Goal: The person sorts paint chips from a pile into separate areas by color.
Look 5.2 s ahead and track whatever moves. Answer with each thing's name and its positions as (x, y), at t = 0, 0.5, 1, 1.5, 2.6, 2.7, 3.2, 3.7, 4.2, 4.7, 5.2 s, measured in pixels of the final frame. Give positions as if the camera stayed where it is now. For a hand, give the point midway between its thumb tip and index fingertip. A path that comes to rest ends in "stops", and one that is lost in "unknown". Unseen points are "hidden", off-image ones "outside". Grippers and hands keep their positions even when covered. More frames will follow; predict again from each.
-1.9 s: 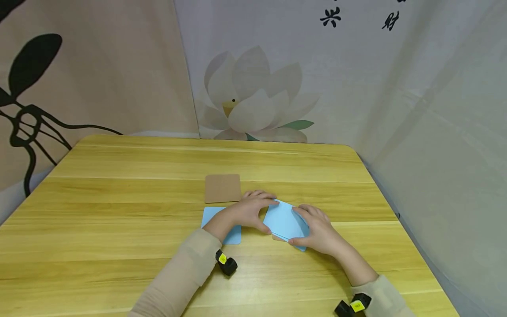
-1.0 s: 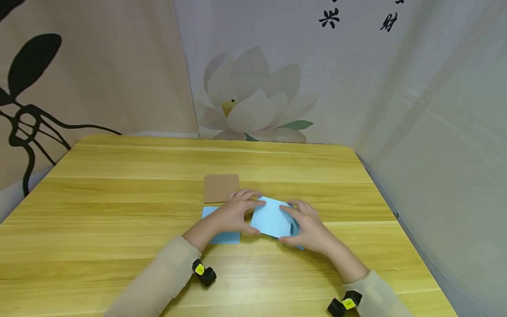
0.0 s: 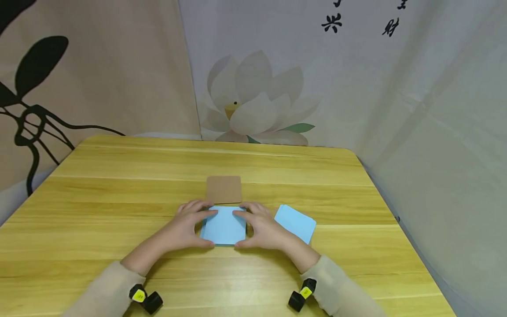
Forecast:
light blue square paint chip: (294, 225) (294, 225) (294, 225) (294, 225) (294, 225) (294, 225) (293, 227) (293, 227) (293, 228) (277, 230) (247, 227)
left hand: (213, 227) (208, 228) (209, 227) (223, 228) (280, 222) (282, 222) (282, 225) (282, 226) (283, 227) (265, 231) (238, 229)
right hand: (229, 228) (225, 228) (229, 228) (260, 226) (295, 233) (296, 234) (296, 234) (297, 233) (298, 232) (280, 234) (253, 231)

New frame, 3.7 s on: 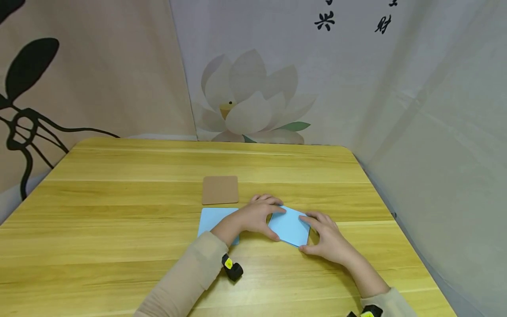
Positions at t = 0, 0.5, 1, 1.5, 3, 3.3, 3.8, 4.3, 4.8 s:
light blue square paint chip: (289, 225) (289, 226) (273, 229) (243, 227) (216, 226) stops
left hand: (279, 224) (280, 226) (262, 230) (234, 229) (212, 231) (222, 232) (248, 227) (272, 223) (276, 224)
right hand: (294, 231) (295, 230) (277, 233) (250, 230) (228, 228) (248, 227) (276, 229) (290, 231) (292, 232)

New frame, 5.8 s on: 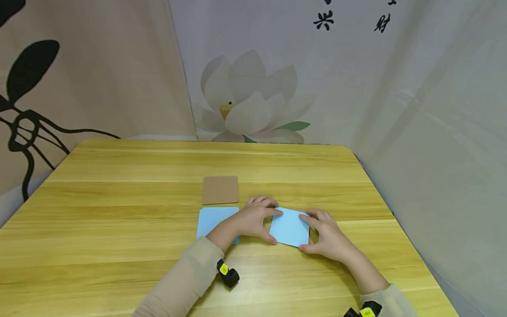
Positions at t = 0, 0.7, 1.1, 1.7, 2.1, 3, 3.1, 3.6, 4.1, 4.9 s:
light blue square paint chip: (289, 227) (270, 225) (252, 224) (229, 226) (218, 226) stops
left hand: (276, 226) (256, 226) (238, 226) (216, 229) (206, 229) (203, 230) (203, 230) (211, 225) (233, 226) (268, 226)
right hand: (294, 231) (274, 228) (257, 228) (235, 227) (224, 227) (222, 227) (222, 227) (233, 226) (259, 227) (288, 227)

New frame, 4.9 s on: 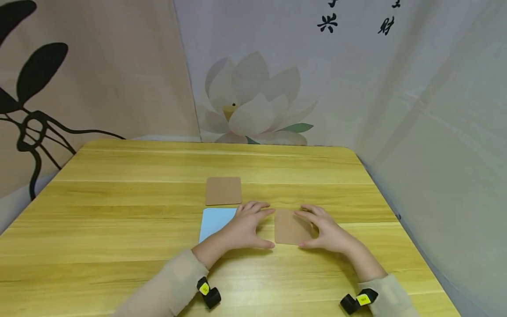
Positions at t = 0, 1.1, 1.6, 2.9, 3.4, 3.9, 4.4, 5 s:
left hand: (270, 227) (279, 227) stops

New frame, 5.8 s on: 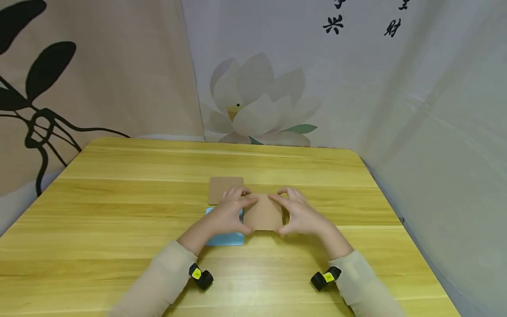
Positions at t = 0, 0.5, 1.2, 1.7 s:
brown square paint chip: (263, 212) (243, 200) (229, 190) (226, 189)
left hand: (252, 213) (233, 202) (218, 191) (215, 190)
right hand: (267, 213) (248, 201) (233, 190) (230, 189)

